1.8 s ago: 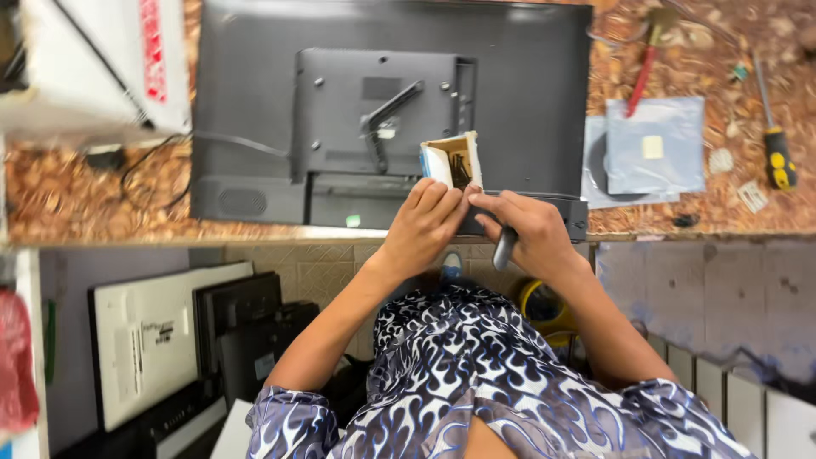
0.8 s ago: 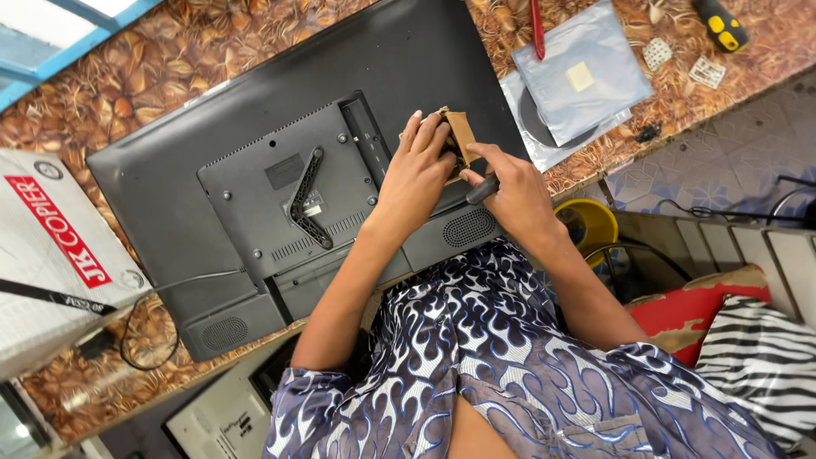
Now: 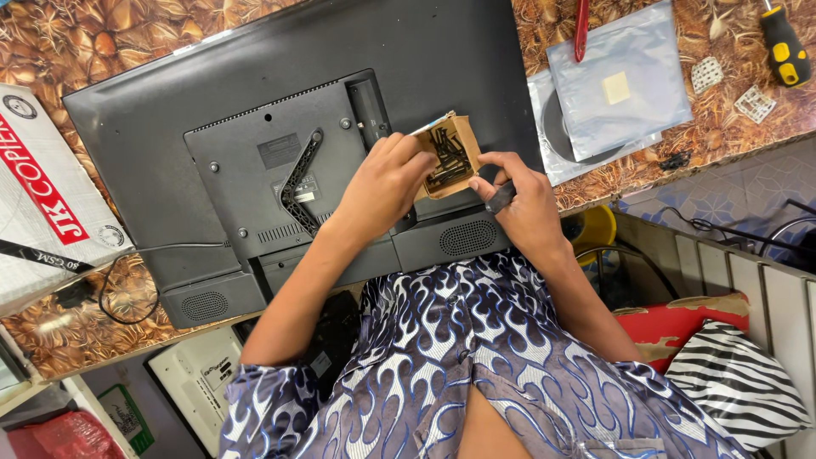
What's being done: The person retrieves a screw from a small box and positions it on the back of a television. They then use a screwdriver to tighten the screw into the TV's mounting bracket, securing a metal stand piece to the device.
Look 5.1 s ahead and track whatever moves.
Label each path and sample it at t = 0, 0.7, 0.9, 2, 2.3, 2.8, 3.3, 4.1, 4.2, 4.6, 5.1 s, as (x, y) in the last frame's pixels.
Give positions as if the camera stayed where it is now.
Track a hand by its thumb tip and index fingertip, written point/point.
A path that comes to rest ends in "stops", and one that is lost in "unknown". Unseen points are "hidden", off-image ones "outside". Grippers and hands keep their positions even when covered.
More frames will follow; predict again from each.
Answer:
small open cardboard box of screws: (446, 156) (457, 151) (457, 149) (449, 174) (440, 166) (453, 162) (451, 156) (453, 153) (453, 153) (451, 153) (440, 150)
black V-shaped TV stand leg: (498, 193) (503, 188) (504, 187) (514, 182) (512, 179) (515, 180) (514, 179) (513, 181) (513, 182) (512, 181) (589, 106)
left hand: (430, 165)/(430, 165) (435, 161)/(427, 173) (441, 162)/(431, 173) (430, 132)/(428, 128) (417, 120)/(426, 129) (434, 161)/(438, 155) (426, 152)/(427, 150) (430, 148)/(427, 155) (428, 147)/(426, 153) (429, 151)/(432, 145) (564, 319)/(573, 314)
right hand: (474, 180)/(481, 160) (474, 178)/(484, 157) (474, 177)/(484, 156) (476, 174)/(481, 155) (473, 173)/(479, 156) (475, 172)/(482, 154) (473, 171)/(482, 152) (473, 173)/(482, 153) (474, 174)/(482, 154) (476, 175)/(484, 153) (590, 121)/(589, 93)

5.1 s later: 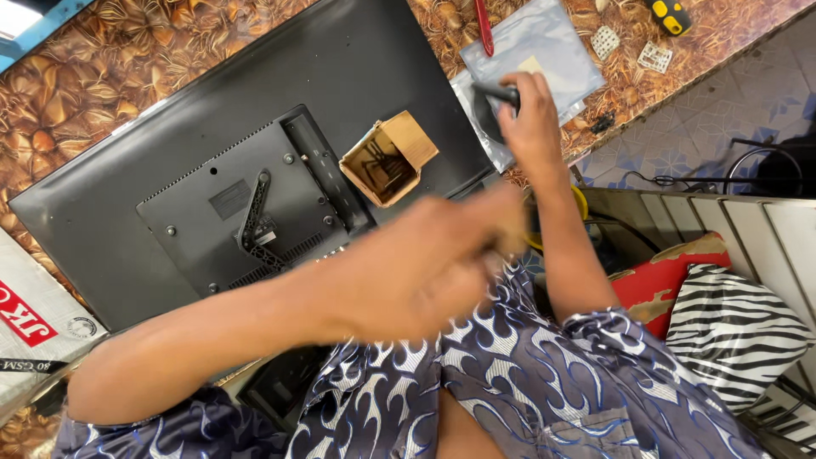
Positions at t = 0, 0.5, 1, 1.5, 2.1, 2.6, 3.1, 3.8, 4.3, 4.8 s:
black V-shaped TV stand leg: (505, 94) (499, 85) (527, 70) (539, 102) (454, 142) (378, 268) (392, 313) (489, 292) (490, 293) (496, 290)
small black screw: hidden hidden hidden hidden hidden hidden hidden (527, 313) (497, 312) (500, 305)
left hand: (483, 271)/(495, 267) outside/(608, 458) (650, 143)/(683, 139) (480, 135)/(496, 123) (439, 126)/(475, 137) (362, 270)/(404, 267) (384, 318)/(415, 325) (493, 296)/(508, 278) (496, 294)/(504, 277) (504, 295)/(505, 276)
right hand: (510, 107)/(502, 84) (499, 93)/(485, 75) (530, 70)/(516, 68) (540, 68)/(512, 67) (497, 109)/(461, 114) (431, 282)/(429, 248) (438, 337)/(440, 338) (531, 313)/(531, 299) (505, 310)/(502, 301) (503, 306)/(502, 296)

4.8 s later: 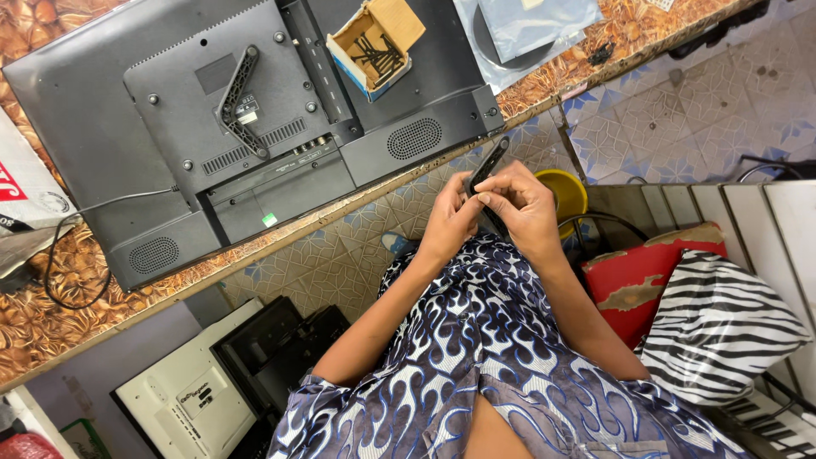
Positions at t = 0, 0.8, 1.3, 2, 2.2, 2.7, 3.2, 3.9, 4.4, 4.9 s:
black V-shaped TV stand leg: (474, 185) (487, 158) (491, 155) (494, 157) (491, 157) (492, 154) (490, 154) (492, 142) stops
left hand: (483, 196)/(486, 180) (483, 175)/(479, 143) (483, 169)/(483, 138) (474, 145)/(492, 138) (478, 144)/(488, 142) (479, 141)/(488, 140) (478, 144)/(483, 142) (482, 139)/(496, 158) (480, 145)/(497, 146) (476, 147)/(501, 145)
right hand: (478, 193)/(478, 184) (484, 163)/(488, 146) (487, 156)/(489, 145) (496, 156)/(495, 145) (499, 154)/(496, 143) (497, 154)/(496, 144) (494, 154)/(492, 144) (492, 153)/(505, 155) (496, 171)/(504, 177) (491, 179)/(500, 172)

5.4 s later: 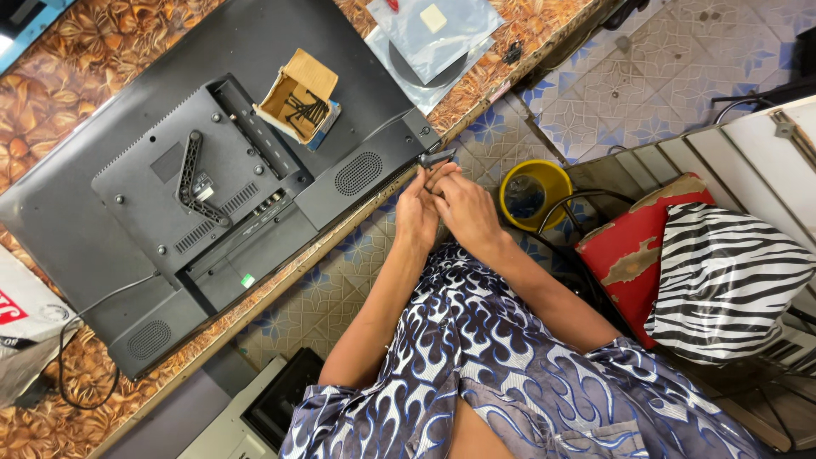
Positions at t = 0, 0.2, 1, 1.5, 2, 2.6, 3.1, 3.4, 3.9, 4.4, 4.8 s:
left hand: (420, 168)/(444, 160) (419, 166)/(444, 159) (427, 169)/(434, 176) (428, 178)/(420, 160) (426, 180)/(420, 163) (423, 179)/(419, 163) (423, 181)/(420, 165) (421, 182)/(418, 166) (428, 184)/(420, 166) (427, 189)/(416, 169) (416, 189)/(409, 168)
right hand: (434, 198)/(443, 199) (433, 197)/(442, 196) (445, 168)/(445, 168) (441, 166)/(442, 164) (434, 182)/(436, 181) (431, 185)/(434, 178) (433, 182)/(436, 177) (435, 179)/(440, 175) (429, 181)/(435, 176) (430, 182)/(434, 175) (435, 178)/(441, 160)

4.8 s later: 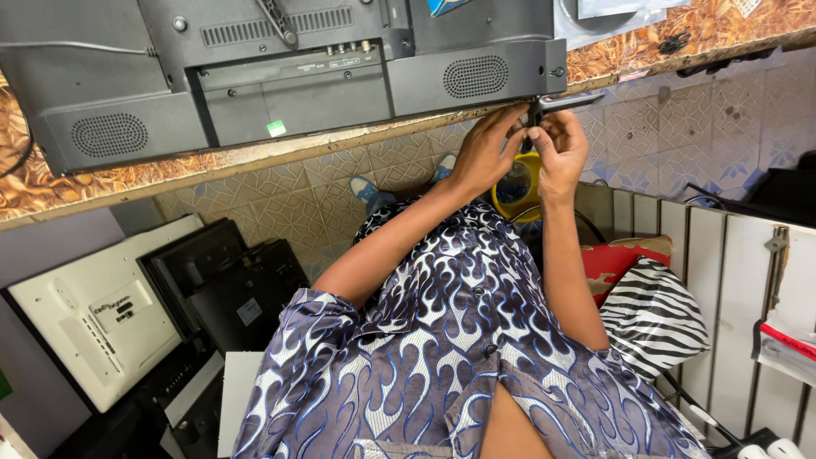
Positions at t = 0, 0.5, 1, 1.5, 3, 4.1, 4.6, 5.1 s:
black V-shaped TV stand leg: (541, 108) (543, 112) (543, 114) (544, 115) (549, 112) (552, 108) (558, 106) (552, 110)
screwdriver with black and yellow handle: hidden hidden hidden hidden hidden hidden outside (623, 201)
left hand: (524, 129)/(532, 101) (520, 128)/(531, 102) (521, 129)/(530, 104) (522, 127)/(532, 103) (530, 117)/(571, 65) (537, 116)/(577, 67) (540, 114)/(581, 67) (536, 119)/(575, 71)
right hand: (533, 127)/(549, 111) (534, 127)/(548, 113) (534, 130)/(549, 119) (534, 126)/(548, 118) (542, 119)/(549, 117) outside outside (600, 223)/(615, 219)

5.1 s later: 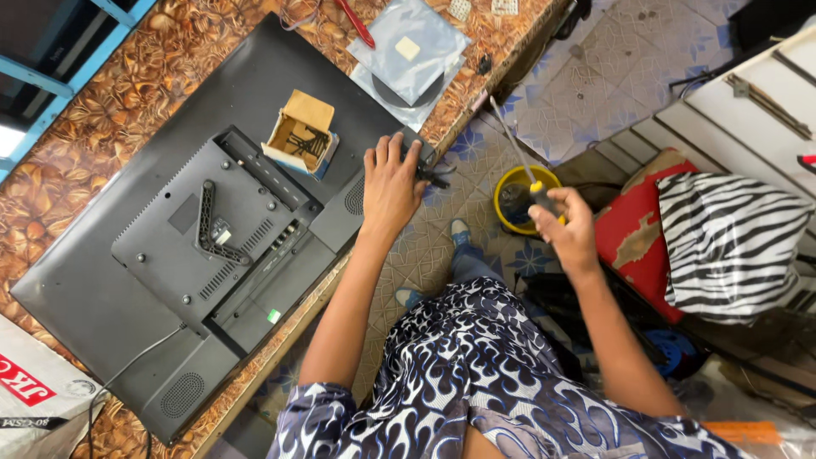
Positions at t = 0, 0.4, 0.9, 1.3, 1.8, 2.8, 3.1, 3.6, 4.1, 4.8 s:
screwdriver with black and yellow handle: (535, 184) (506, 261) (494, 256) (488, 247) (487, 248) (490, 244) (487, 245) (484, 248) (484, 244) (490, 240)
right hand: (533, 210)/(545, 198) (511, 279)/(505, 270) (495, 271)/(503, 260) (490, 261)/(496, 251) (488, 261)/(493, 252) (493, 259)/(500, 244) (491, 256)/(494, 246) (486, 259)/(491, 264) (482, 261)/(496, 254) (491, 248)/(499, 255)

